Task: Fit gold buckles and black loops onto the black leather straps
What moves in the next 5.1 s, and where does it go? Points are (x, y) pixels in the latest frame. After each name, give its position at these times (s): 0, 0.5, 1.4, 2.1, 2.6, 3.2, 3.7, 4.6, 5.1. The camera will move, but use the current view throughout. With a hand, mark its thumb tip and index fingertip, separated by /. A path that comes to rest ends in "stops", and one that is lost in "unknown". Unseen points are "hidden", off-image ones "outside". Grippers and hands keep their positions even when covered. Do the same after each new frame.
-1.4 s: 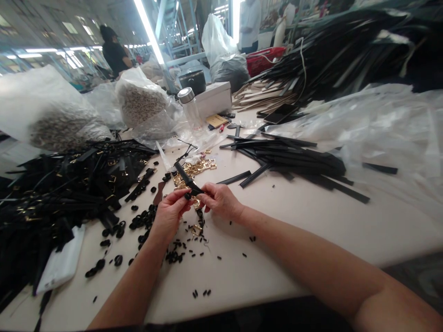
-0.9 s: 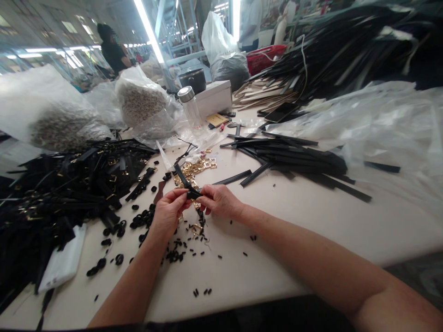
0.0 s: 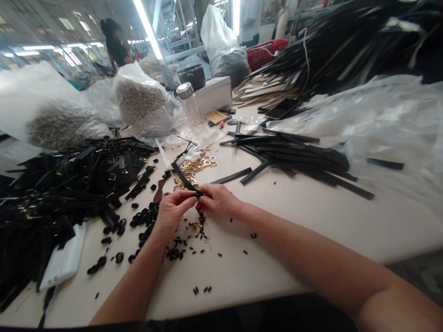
black leather strap with buckle: (187, 183) (188, 178) (173, 183) (125, 180) hidden hidden hidden hidden hidden
black leather strap: (233, 176) (233, 176) (233, 176) (233, 176) (233, 176) (236, 180) (218, 196) (217, 200) (218, 191)
left hand: (197, 199)/(195, 195) (197, 196)/(194, 193) (193, 194)/(193, 190) (129, 179)/(136, 179) outside (175, 194)/(175, 182) (185, 195)/(184, 188) (189, 200)/(192, 195) (178, 202)/(182, 211)
right hand: (199, 199)/(197, 203) (196, 195)/(198, 198) (195, 197)/(197, 201) (212, 179)/(212, 173) (213, 176)/(213, 170) (216, 184)/(216, 185) (204, 192)/(208, 196) (196, 203)/(199, 203) (202, 193)/(206, 195)

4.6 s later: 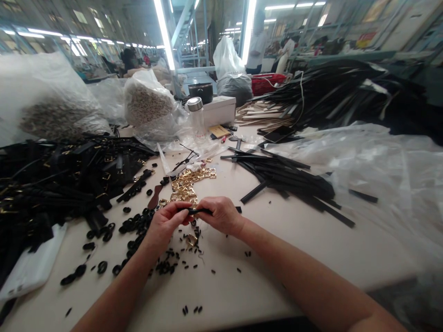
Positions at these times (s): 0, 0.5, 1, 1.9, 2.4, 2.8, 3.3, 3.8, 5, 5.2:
black leather strap: (209, 211) (211, 202) (213, 206) (221, 205) (221, 204) (217, 202) (215, 204) (212, 209) (217, 212) (217, 212)
small black loop: hidden hidden hidden (140, 184) (166, 189) (187, 201) (191, 202) (188, 212) (198, 210) (197, 211)
left hand: (190, 211)/(191, 205) (180, 212)/(183, 221) (187, 206)/(187, 214) (141, 193)/(147, 190) (167, 194)/(168, 189) (188, 204)/(182, 206) (189, 202)/(185, 201) (188, 210)/(185, 211) (195, 210)/(192, 209) (195, 209)/(190, 207)
right hand: (195, 214)/(197, 215) (201, 205)/(205, 207) (194, 213)/(194, 203) (201, 207)/(204, 210) (201, 204)/(203, 206) (201, 202)/(202, 203) (198, 205)/(202, 206) (194, 215)/(197, 215) (190, 220)/(192, 207) (191, 218)/(193, 210)

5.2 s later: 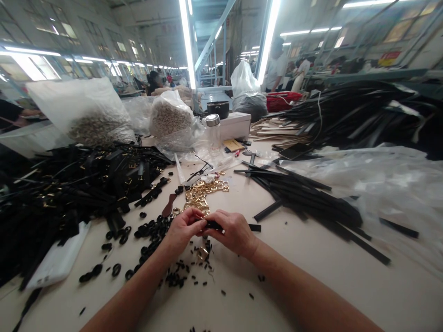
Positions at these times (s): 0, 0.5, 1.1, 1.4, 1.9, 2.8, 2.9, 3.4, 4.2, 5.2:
black leather strap: (227, 227) (228, 226) (253, 210) (253, 210) (247, 212) (231, 226) (232, 226) (244, 215) (243, 216) (240, 218)
left hand: (208, 222)/(204, 219) (209, 221)/(204, 212) (194, 203)/(193, 198) (212, 191)/(210, 190) (201, 218)/(198, 220) (180, 243)/(182, 240) (182, 242)/(183, 242) (206, 222)/(204, 220) (204, 220)/(208, 220) (206, 226)/(203, 226)
right hand: (204, 230)/(206, 222) (205, 229)/(208, 225) (233, 201)/(235, 203) (233, 202)/(234, 204) (227, 206)/(230, 208) (209, 227)/(212, 229) (209, 228)/(212, 229) (223, 209)/(225, 210) (222, 210)/(224, 210) (219, 213)/(221, 214)

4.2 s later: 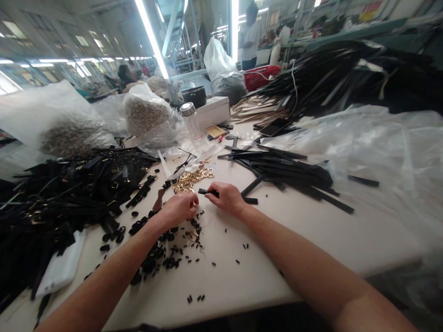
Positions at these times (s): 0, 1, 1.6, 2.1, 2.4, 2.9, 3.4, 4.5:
black leather strap: (227, 196) (224, 199) (223, 200) (220, 201) (219, 202) (216, 201) (210, 202) (213, 204)
gold buckle: hidden (195, 216) (193, 202) (191, 197) (192, 198) (195, 201) (195, 202) (188, 199)
left hand: (191, 207)/(196, 207) (193, 212)/(191, 212) (196, 208)/(194, 206) (191, 201)/(189, 195) (190, 201)/(190, 195) (190, 204)/(191, 196) (196, 209)/(195, 200) (188, 199)/(186, 195)
right hand: (206, 195)/(209, 195) (204, 199)/(206, 199) (203, 201)/(205, 200) (201, 203)/(203, 202) (198, 203)/(201, 203) (197, 203)/(200, 203) (195, 205)/(201, 206) (195, 204)/(196, 202)

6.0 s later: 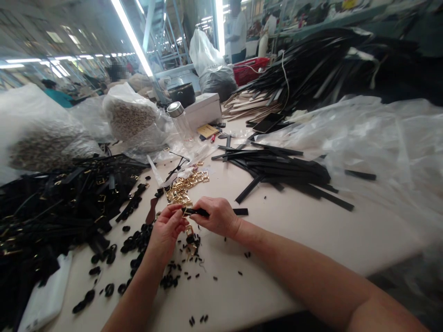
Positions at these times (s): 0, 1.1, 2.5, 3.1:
black leather strap: (211, 212) (201, 214) (200, 215) (193, 212)

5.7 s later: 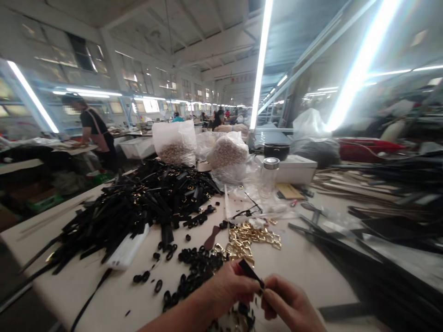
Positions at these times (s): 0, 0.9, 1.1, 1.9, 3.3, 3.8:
black leather strap: (252, 274) (257, 280) (260, 281) (272, 295) (268, 245) (260, 250)
left hand: (261, 290)/(255, 284) (256, 280)/(253, 283) (260, 284)/(258, 284) (261, 296)/(261, 291) (239, 260)/(234, 259) (244, 312)/(242, 311)
right hand: (263, 288)/(263, 304) (261, 285)/(271, 301) (264, 283)/(275, 300) (271, 281)/(273, 291) (270, 275)/(269, 281) (264, 280)/(267, 289)

